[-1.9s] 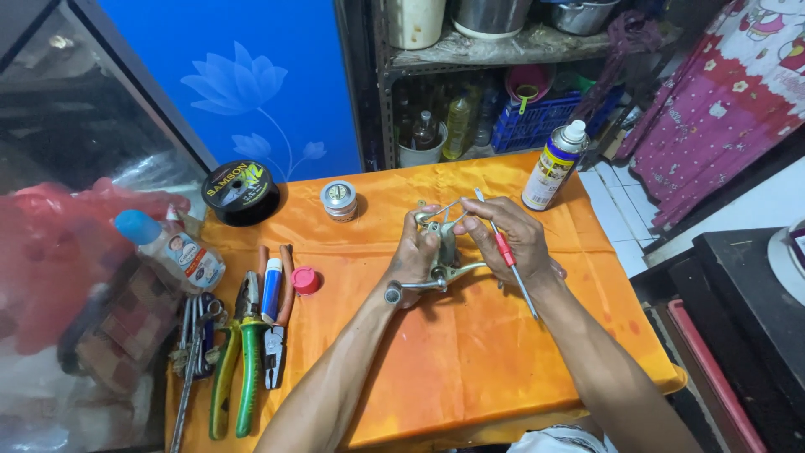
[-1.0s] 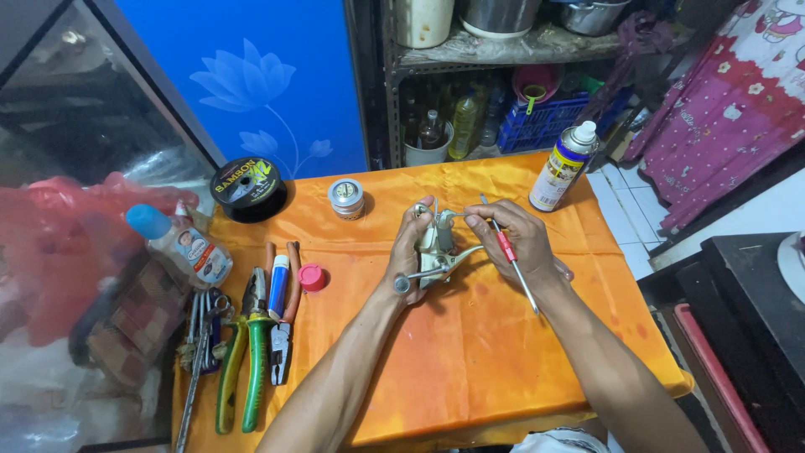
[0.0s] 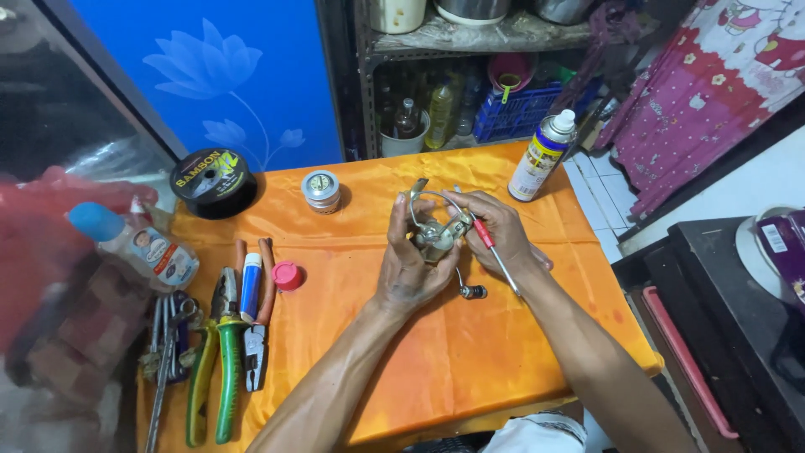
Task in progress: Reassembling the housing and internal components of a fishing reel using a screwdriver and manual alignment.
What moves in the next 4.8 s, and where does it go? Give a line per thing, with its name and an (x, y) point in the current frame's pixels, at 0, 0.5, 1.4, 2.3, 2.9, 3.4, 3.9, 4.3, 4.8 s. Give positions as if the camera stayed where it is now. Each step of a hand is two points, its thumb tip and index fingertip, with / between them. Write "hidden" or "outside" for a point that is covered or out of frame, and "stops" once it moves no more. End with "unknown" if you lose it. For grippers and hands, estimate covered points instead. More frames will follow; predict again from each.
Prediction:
silver spinning fishing reel: (436, 239) (435, 237) (426, 238) (428, 244) (436, 253) (445, 261) (432, 247) (420, 240) (411, 258)
screwdriver shaft with red grip: (485, 237) (510, 222) (496, 248) (495, 232) (489, 229) (484, 228) (491, 229) (520, 218) (506, 226)
left hand: (453, 238)/(392, 193) (450, 238)/(388, 192) (449, 239)/(368, 179) (456, 244)/(433, 239) (459, 259)/(449, 250) (466, 266)/(466, 250) (458, 242)/(441, 237) (428, 220)/(419, 218) (365, 200)/(412, 230)
right hand: (449, 212)/(442, 194) (474, 208)/(453, 200) (463, 215)/(457, 206) (461, 201)/(451, 197) (449, 206)/(443, 201) (445, 205)/(439, 202) (456, 201)/(447, 196) (493, 180)/(476, 182) (479, 191)/(461, 188)

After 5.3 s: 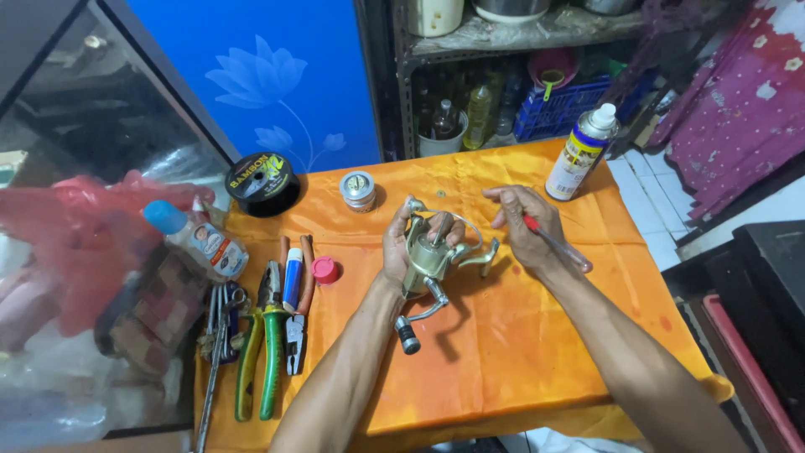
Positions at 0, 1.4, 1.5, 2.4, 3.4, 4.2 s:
silver spinning fishing reel: (429, 258) (441, 265) (441, 264) (441, 261) (446, 259) (438, 246)
screwdriver shaft with red grip: (532, 224) (489, 220) (491, 220) (504, 211) (486, 215) (496, 212)
left hand: (403, 198)/(426, 235) (419, 207)/(443, 246) (420, 206)/(443, 245) (409, 192)/(444, 240) (427, 198)/(451, 230) (425, 199)/(445, 220)
right hand: (505, 193)/(485, 197) (465, 233)/(461, 228) (466, 234)/(463, 225) (484, 219)/(479, 202) (475, 229)/(462, 212) (483, 224)/(472, 206)

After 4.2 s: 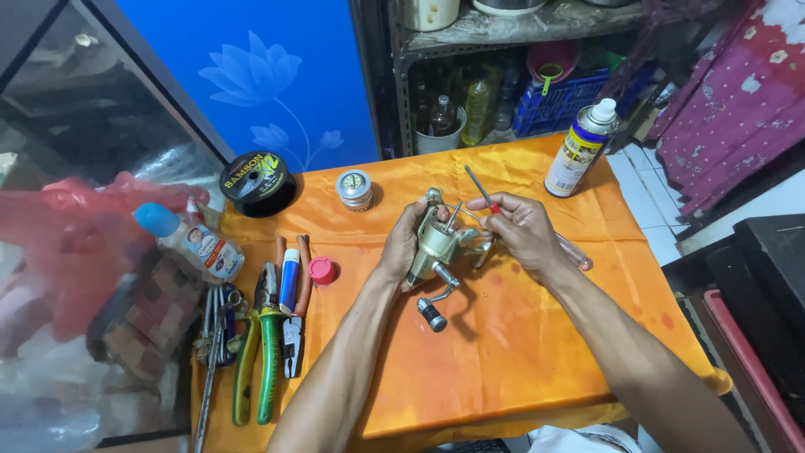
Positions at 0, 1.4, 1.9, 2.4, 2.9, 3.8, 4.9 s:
silver spinning fishing reel: (436, 244) (452, 257) (455, 260) (460, 262) (462, 259) (432, 254) (439, 233)
screwdriver shaft with red grip: (494, 209) (498, 216) (496, 216) (499, 217) (501, 215) (512, 253) (496, 252)
left hand: (422, 197)/(443, 218) (447, 224)/(467, 225) (452, 223)/(470, 231) (457, 230)/(468, 230) (459, 227)/(461, 208) (435, 211)/(452, 207) (413, 203)/(417, 205)
right hand: (482, 222)/(470, 203) (468, 222)/(469, 218) (466, 220)/(466, 219) (463, 226)/(468, 221) (471, 221)/(475, 216) (491, 254)/(481, 251) (457, 256)/(481, 211)

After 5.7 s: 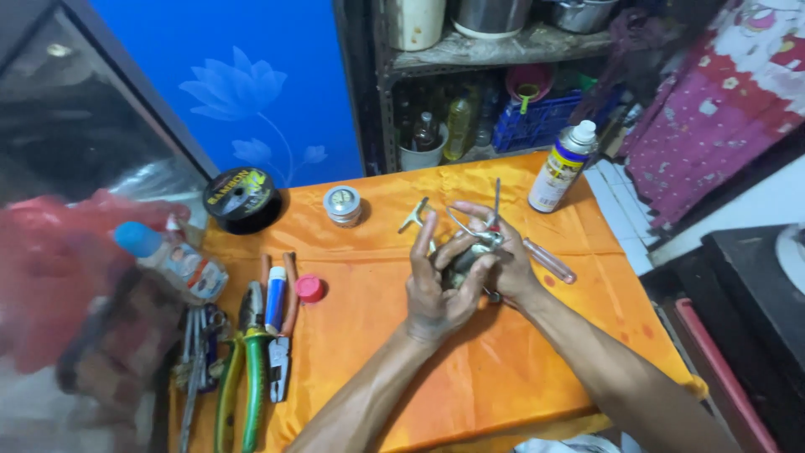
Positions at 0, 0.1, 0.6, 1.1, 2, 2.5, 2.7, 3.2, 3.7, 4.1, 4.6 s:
screwdriver shaft with red grip: (493, 226) (492, 226) (477, 228) (481, 230) (482, 235) (480, 234) (477, 234) (483, 231) (504, 220) (541, 215) (581, 236)
left hand: (489, 261)/(428, 217) (488, 260)/(424, 215) (485, 260)/(427, 213) (485, 262)/(457, 213) (484, 259)/(478, 239) (483, 258)/(475, 254) (482, 258)/(472, 253) (473, 249)/(467, 248) (474, 251)/(477, 242) (471, 246)/(476, 235) (467, 249)/(482, 232)
right hand: (471, 226)/(458, 201) (471, 229)/(458, 202) (463, 224)/(439, 212) (464, 237)/(447, 217) (460, 230)/(444, 216) (457, 225)/(439, 216) (456, 232)/(445, 220) (464, 223)/(450, 211) (485, 211)/(477, 200) (562, 201)/(554, 166) (567, 226)/(527, 217)

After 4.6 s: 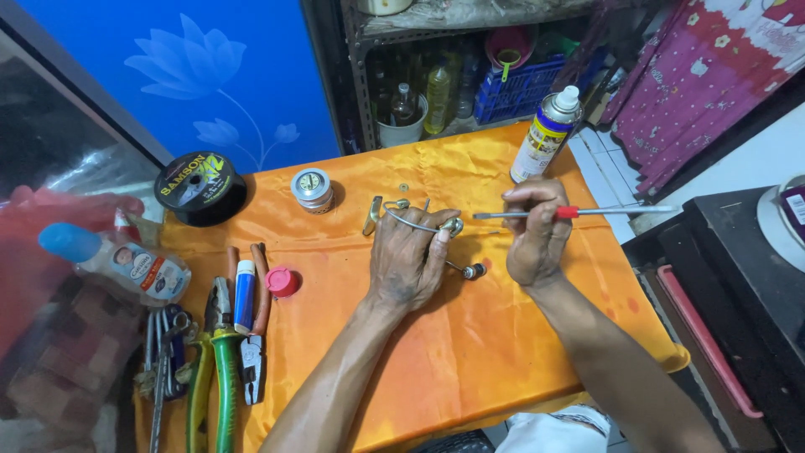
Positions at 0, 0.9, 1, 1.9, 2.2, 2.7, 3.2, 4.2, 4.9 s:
silver spinning fishing reel: (429, 240) (410, 233) (410, 233) (391, 236) (399, 235) stops
screwdriver shaft with red grip: (566, 213) (495, 256) (490, 265) (509, 252) (498, 229) (482, 260) (460, 274) (459, 281) (453, 281)
left hand: (446, 232)/(462, 212) (422, 217)/(436, 197) (424, 216)/(436, 197) (395, 215)/(411, 192) (404, 217)/(417, 192) (416, 218)/(425, 192) stops
right hand: (551, 203)/(509, 194) (462, 232)/(466, 226) (455, 239)/(461, 236) (479, 217)/(476, 213) (469, 208)/(472, 191) (449, 234)/(449, 225) (439, 243)/(435, 245) (439, 249)/(439, 254) (428, 249)/(420, 236)

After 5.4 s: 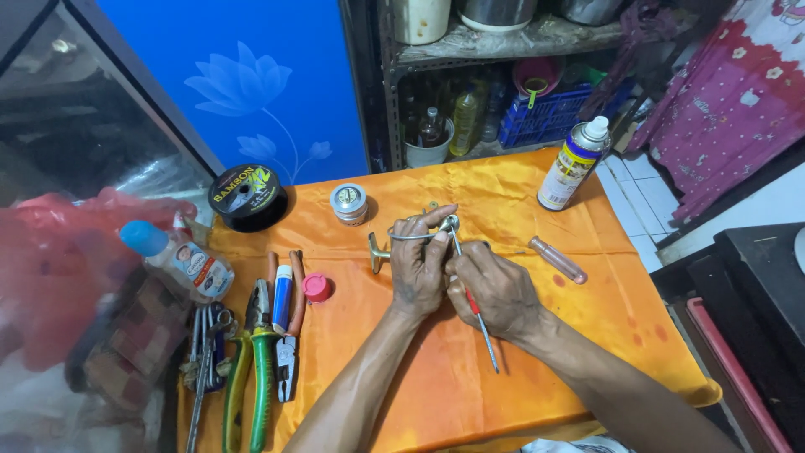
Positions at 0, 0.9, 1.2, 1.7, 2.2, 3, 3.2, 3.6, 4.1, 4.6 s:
silver spinning fishing reel: (429, 248) (428, 247) (430, 246) (427, 248) (427, 250) (427, 251) (426, 251) (432, 252) (446, 261) (429, 267)
screwdriver shaft with red grip: (472, 299) (480, 303) (474, 308) (470, 310) (469, 310) (468, 311) (469, 311) (485, 307) (549, 267) (552, 267)
left hand: (446, 232)/(456, 205) (459, 244)/(460, 218) (458, 243)/(457, 217) (458, 244)/(458, 217) (460, 247)/(458, 219) (456, 244)/(459, 223) (457, 245)/(459, 223) (436, 248)/(461, 224) (449, 233)/(456, 232) (393, 217)/(406, 245)
right hand: (454, 273)/(454, 270) (458, 278)/(453, 287) (457, 275)/(452, 281) (447, 277)/(448, 277) (448, 279)/(451, 280) (448, 281)/(454, 283) (448, 279)/(453, 279) (464, 278)/(447, 261) (532, 234)/(502, 212) (540, 238)/(522, 260)

